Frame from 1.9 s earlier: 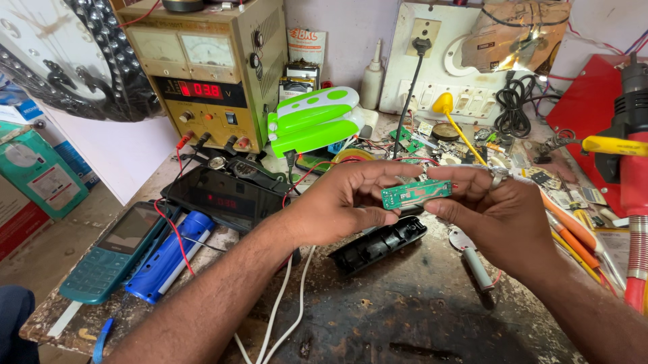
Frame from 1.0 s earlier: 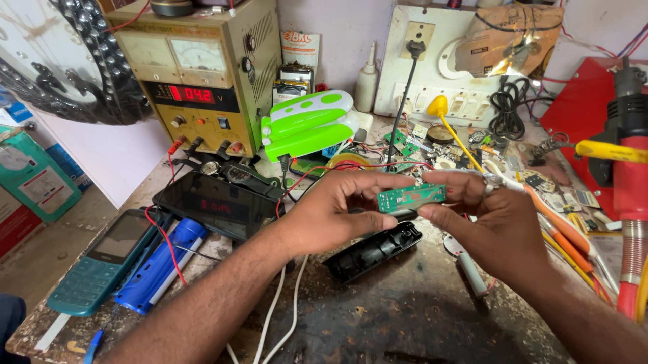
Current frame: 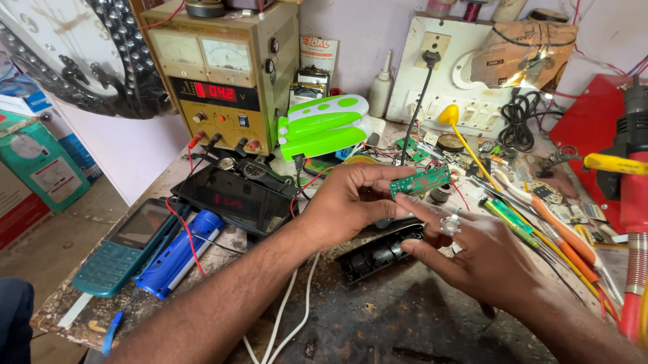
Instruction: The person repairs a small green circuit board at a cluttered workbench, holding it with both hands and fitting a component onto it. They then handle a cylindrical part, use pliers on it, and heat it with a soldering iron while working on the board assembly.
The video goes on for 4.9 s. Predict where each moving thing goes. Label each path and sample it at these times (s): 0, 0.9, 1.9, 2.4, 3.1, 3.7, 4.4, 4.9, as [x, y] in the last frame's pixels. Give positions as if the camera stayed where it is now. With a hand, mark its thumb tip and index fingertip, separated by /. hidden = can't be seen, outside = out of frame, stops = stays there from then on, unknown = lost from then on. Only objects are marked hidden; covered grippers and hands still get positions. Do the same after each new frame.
green circuit board with wired motor: [420, 182] [419, 185] [409, 207] [420, 181] [444, 204] [430, 264] [426, 297] [426, 297]
gray cylindrical battery: [478, 279] [478, 279] [478, 279] [478, 279] [478, 279] [475, 277] [452, 225] [451, 216]
left hand: [403, 211]/[418, 172] [400, 213]/[415, 174] [399, 220]/[415, 195] [388, 177]/[406, 205] [416, 209]/[424, 237] [415, 257]/[406, 262] [421, 219]/[431, 221] [430, 225]/[432, 224]
right hand: [411, 251]/[406, 199] [424, 216]/[426, 193] [438, 225]/[441, 207] [477, 191]/[450, 176] [474, 199]/[456, 186] [475, 294]/[481, 264] [454, 250]/[452, 222] [452, 234]/[461, 210]

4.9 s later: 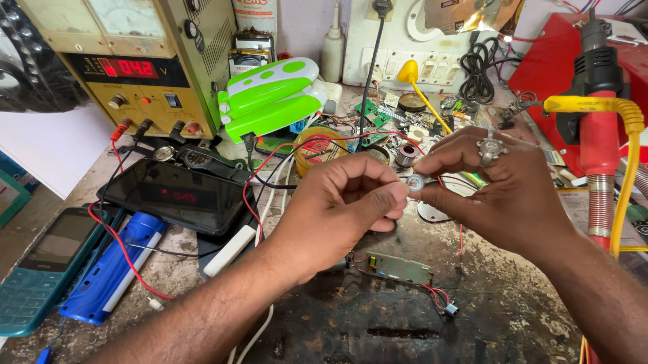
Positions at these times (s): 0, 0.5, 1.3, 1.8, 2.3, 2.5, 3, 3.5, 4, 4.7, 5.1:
gray cylindrical battery: [416, 184] [419, 173] [422, 167] [425, 169] [418, 174] [395, 190] [406, 172] [410, 180] [403, 204] [400, 206] [391, 184]
left hand: [398, 193]/[400, 192] [386, 177]/[388, 155] [400, 191]/[402, 180] [393, 176]/[410, 169] [389, 173]/[389, 167] [382, 181]/[379, 177] [401, 190]/[403, 159] [402, 192]/[412, 163] [406, 196]/[414, 175] [403, 194]/[412, 176] [385, 192]/[395, 174]
right hand: [421, 199]/[428, 173] [427, 187]/[415, 145] [443, 160]/[423, 142] [445, 158]/[410, 140] [424, 189]/[423, 166] [406, 210]/[406, 187] [412, 205]/[417, 176] [438, 192]/[436, 172] [434, 187]/[437, 180] [431, 188]/[432, 178] [412, 188]/[412, 182]

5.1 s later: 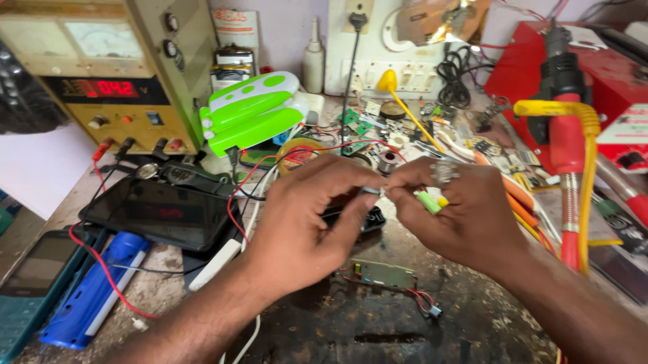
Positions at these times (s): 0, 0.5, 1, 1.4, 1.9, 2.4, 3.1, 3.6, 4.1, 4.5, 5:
gray cylindrical battery: [372, 192] [345, 179] [335, 161] [331, 172] [321, 176] [342, 182] [370, 205] [335, 158] [324, 150] [330, 157] [325, 158]
green-handled pliers: hidden hidden hidden hidden outside outside [514, 211] [411, 147] [394, 145] [393, 147] [396, 170]
left hand: [368, 200]/[377, 182] [342, 169]/[349, 150] [332, 154]/[333, 130] [325, 161]/[332, 141] [316, 168]/[320, 146] [337, 174]/[343, 135] [364, 189]/[387, 166] [330, 142]/[345, 119] [310, 133]/[318, 109] [316, 139]/[330, 120] [310, 139]/[325, 122]
right hand: [396, 194]/[395, 188] [497, 170]/[498, 156] outside outside outside outside [573, 268]/[580, 219] [439, 161]/[423, 138] [386, 190]/[375, 108] [385, 204]/[370, 117] [450, 322]/[367, 136]

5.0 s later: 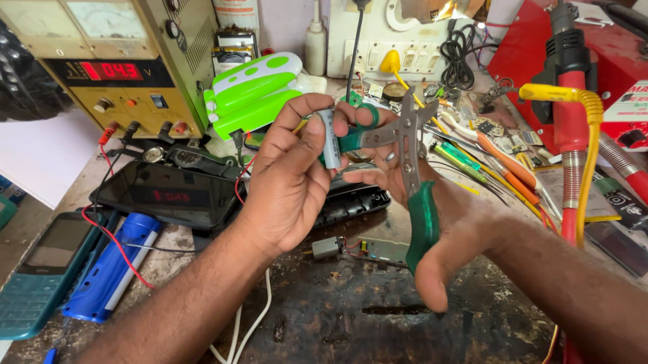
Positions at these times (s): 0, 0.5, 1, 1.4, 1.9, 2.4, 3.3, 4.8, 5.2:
gray cylindrical battery: [329, 140] [349, 148] [351, 139] [367, 149] [380, 166] [385, 169] [379, 167] [368, 150] [332, 111]
green-handled pliers: [401, 150] [409, 149] [433, 122] [406, 141] [397, 150] [404, 148] [399, 148] [407, 144] [395, 148]
left hand: [314, 121]/[329, 103] [336, 130]/[351, 112] [333, 124]/[350, 98] [360, 137]/[376, 110] [370, 151]/[373, 129] [376, 155]/[380, 135] [373, 151]/[374, 136] [367, 148]/[360, 121] [334, 120]/[318, 80]
right hand: [453, 294]/[371, 118] [372, 253]/[388, 125] [387, 183]/[429, 82] [394, 199]/[406, 112] [392, 193]/[407, 119] [401, 196]/[420, 123] [398, 185]/[411, 141] [412, 209]/[396, 152] [402, 209]/[390, 138]

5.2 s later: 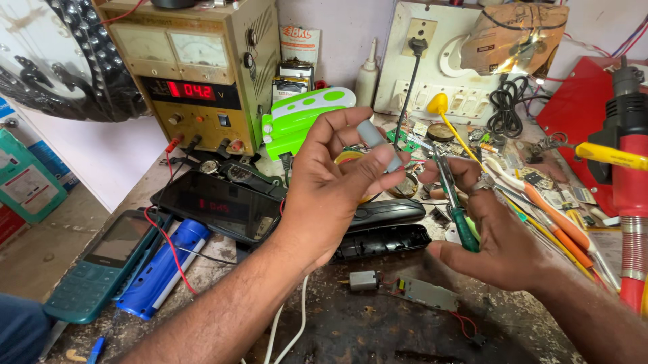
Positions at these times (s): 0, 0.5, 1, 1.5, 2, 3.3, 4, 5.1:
gray cylindrical battery: [380, 146] [404, 157] [420, 183] [428, 200] [412, 171] [423, 188] [391, 155] [390, 162]
green-handled pliers: [451, 192] [486, 181] [493, 225] stops
small round tin of soldering flux: [402, 186] [402, 186] [402, 186] [402, 186] [402, 186] [402, 186] [402, 186] [440, 180]
left hand: [381, 154]/[369, 115] [406, 184]/[400, 123] [408, 196]/[422, 171] [408, 208]/[426, 187] [415, 187]/[409, 132] [420, 195]/[429, 177] [401, 187]/[389, 133] [393, 175]/[401, 141]
right hand: [436, 249]/[431, 176] [457, 208]/[504, 149] [452, 202]/[462, 161] [459, 212]/[452, 210] [439, 220]/[444, 193] [452, 216]/[461, 188] [475, 164]/[464, 161] [432, 195]/[447, 155]

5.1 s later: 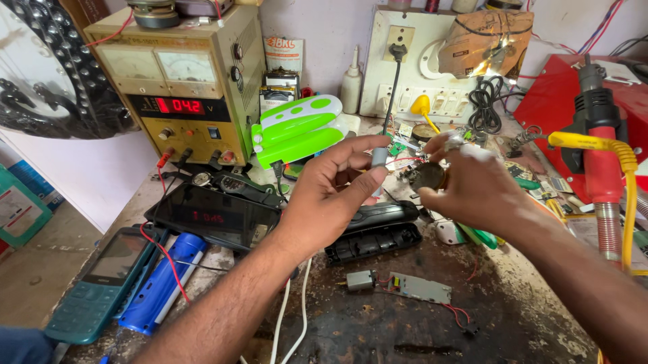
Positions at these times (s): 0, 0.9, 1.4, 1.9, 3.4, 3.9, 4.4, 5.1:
gray cylindrical battery: [379, 164] [433, 204] [420, 198] [416, 196] [383, 167] [394, 176] stops
small round tin of soldering flux: [427, 178] [454, 222] [448, 220] [446, 219] [409, 179] stops
yellow soldering iron: [577, 142] [577, 142] [577, 142] [577, 142] [577, 142] [579, 153] [643, 118] [589, 148]
left hand: [382, 177]/[387, 143] [411, 206]/[438, 184] [407, 206]/[424, 183] [402, 203]/[419, 180] [381, 186]/[382, 165] [390, 191]/[392, 169] stops
right hand: [421, 193]/[433, 154] [491, 220]/[452, 186] [488, 209]/[442, 187] [481, 203]/[441, 186] [443, 169]/[451, 151] [537, 147]/[541, 151] [645, 106]/[618, 125] [557, 141]/[549, 151]

